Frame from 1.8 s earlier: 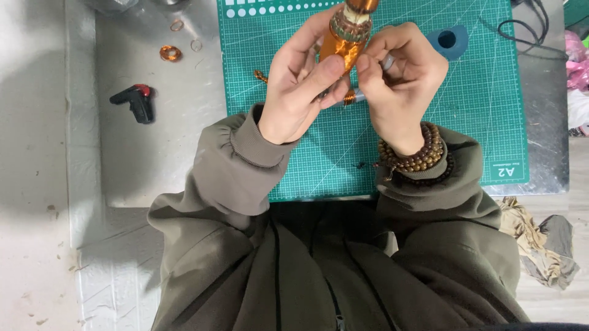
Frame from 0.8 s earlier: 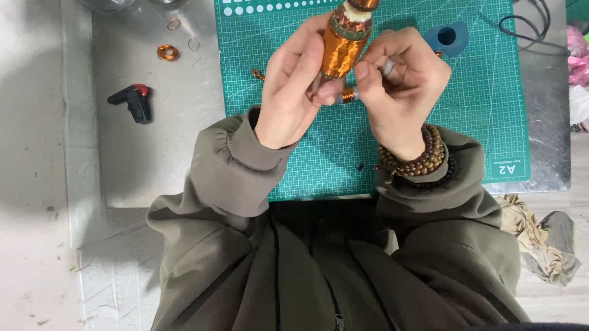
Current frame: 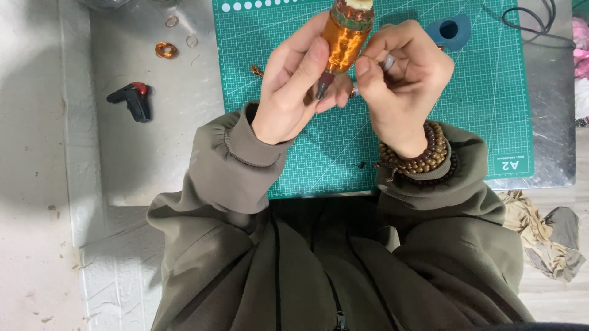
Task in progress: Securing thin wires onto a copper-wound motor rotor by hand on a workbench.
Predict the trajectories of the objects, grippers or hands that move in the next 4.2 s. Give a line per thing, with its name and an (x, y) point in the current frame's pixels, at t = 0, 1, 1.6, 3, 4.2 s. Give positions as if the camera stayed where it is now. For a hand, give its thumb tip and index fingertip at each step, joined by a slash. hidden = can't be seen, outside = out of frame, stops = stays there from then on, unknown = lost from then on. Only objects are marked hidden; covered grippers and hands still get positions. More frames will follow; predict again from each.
copper-wound motor rotor: (346, 37) (343, 30) (335, 31) (336, 4) (308, 1)
left hand: (321, 52)/(350, 12) (331, 52)/(354, 10) (327, 52)/(345, 11) (313, 40)/outside (309, 49)/outside
right hand: (361, 56)/(368, 59) (353, 51)/(364, 60) (353, 41)/(361, 51) (371, 49)/(376, 59) (414, 72)/(423, 66)

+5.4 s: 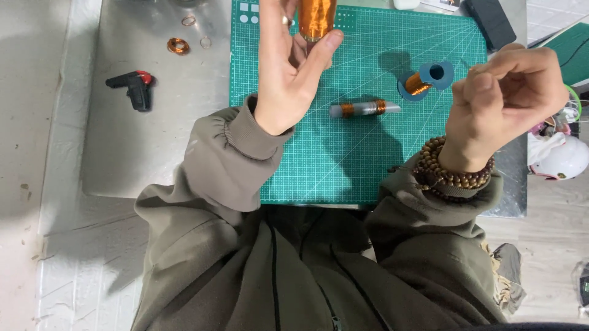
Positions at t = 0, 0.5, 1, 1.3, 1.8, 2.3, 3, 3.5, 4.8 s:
copper-wound motor rotor: (318, 14) (316, 19) (320, 11) (322, 11) (354, 37) (363, 48) (366, 59) (366, 54) (388, 74)
thin copper wire: (405, 53) (421, 43) (423, 30) (423, 33) (401, 53) (374, 78) (386, 82) (393, 82) hidden
left hand: (332, 43)/outside (329, 46)/outside (302, 33)/outside (314, 44)/outside (346, 67)/(342, 7) (344, 71)/(357, 15) (350, 80)/(366, 23) (361, 83)/(357, 24) (374, 91)/(391, 50)
right hand: (488, 68)/(485, 72) (531, 46)/(520, 57) (537, 29)/(524, 40) (503, 31)/(500, 15) (370, 89)/(373, 71) (380, 79)/(376, 78) (384, 82)/(379, 85) (380, 78)/(379, 81) (378, 86)/(386, 96)

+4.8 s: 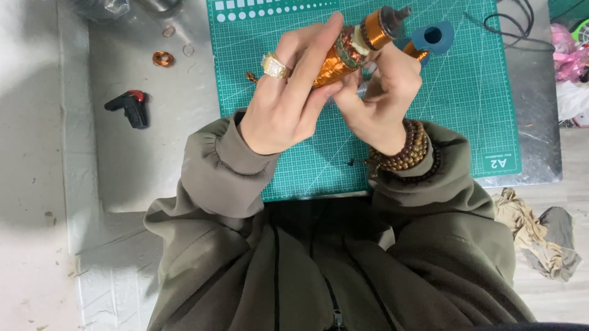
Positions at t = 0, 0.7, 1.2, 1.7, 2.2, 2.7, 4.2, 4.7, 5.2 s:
copper-wound motor rotor: (343, 57) (305, 66) (257, 70) (198, 61) (124, 40) (168, 45) (349, 6) (350, 14) (344, 22)
thin copper wire: hidden (359, 62) (363, 52) (318, 58) (324, 47) (316, 39) (357, 217) (354, 208) (341, 208)
left hand: (335, 77)/(336, 32) (300, 92)/(285, 37) (265, 105)/(223, 38) (222, 97)/(142, 30) (150, 56)/(63, 29) (186, 49)/outside (347, 47)/outside (327, 48)/outside (322, 50)/outside
right hand: (344, 70)/(355, 79) (384, 29)/(389, 39) (458, 24)/(456, 46) (541, 49)/(547, 70) (588, 77)/(585, 99) outside (370, 62)/(362, 55) (364, 44)/(370, 52) (365, 57)/(369, 54)

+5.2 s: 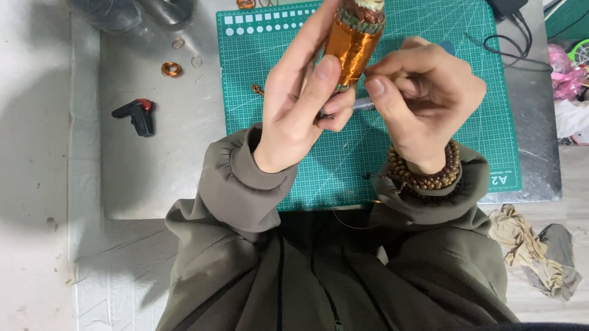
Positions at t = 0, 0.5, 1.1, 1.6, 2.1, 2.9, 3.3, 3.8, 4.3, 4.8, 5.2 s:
copper-wound motor rotor: (352, 44) (356, 46) (357, 37) (356, 44) (355, 39) (349, 41) (358, 40) (359, 45) (361, 36) (358, 42) (352, 39)
thin copper wire: (346, 223) (347, 226) (346, 228) (344, 224) (342, 221) (338, 218) (338, 213) (350, 204) (350, 205) (357, 195) (351, 188)
left hand: (330, 70)/(338, 3) (332, 66)/(347, 1) (346, 75)/outside (335, 72)/(350, 9) (326, 64)/(352, 10) (329, 71)/(342, 10) (325, 62)/(344, 9) (334, 72)/(353, 13) (343, 70)/(355, 10) (338, 71)/(347, 10) (328, 57)/(343, 8)
right hand: (372, 78)/(376, 75) (376, 66)/(378, 75) (379, 78)/(382, 81) (373, 69)/(377, 80) (368, 69)/(375, 74) (369, 63)/(374, 74) (370, 64)/(381, 79) (383, 70)/(385, 72) (373, 65)/(384, 72) (374, 69)/(381, 72) (370, 65)/(379, 69)

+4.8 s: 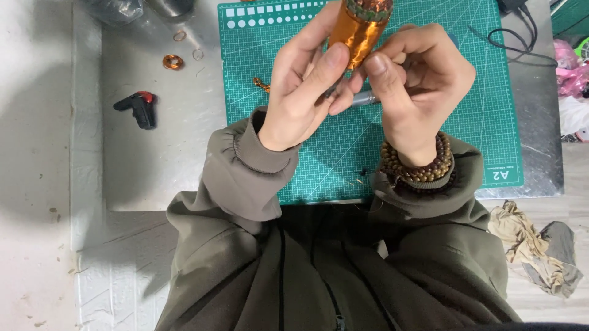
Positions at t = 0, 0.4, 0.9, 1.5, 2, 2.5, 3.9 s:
copper-wound motor rotor: (359, 31) (353, 27) (358, 30) (360, 24) (355, 20) (353, 22) (359, 31)
thin copper wire: (355, 185) (349, 179) (351, 179) (350, 178) (342, 170) (338, 166) (339, 172)
left hand: (338, 61)/outside (328, 46)/outside (328, 51)/(347, 3) (345, 57)/outside (328, 46)/outside (330, 51)/outside (345, 63)/(352, 3)
right hand: (374, 58)/(381, 62) (370, 54)/(380, 58) (369, 54)/(377, 62) (372, 53)/(379, 58) (368, 45)/(377, 48) (372, 42)/(379, 48) (369, 60)/(381, 69)

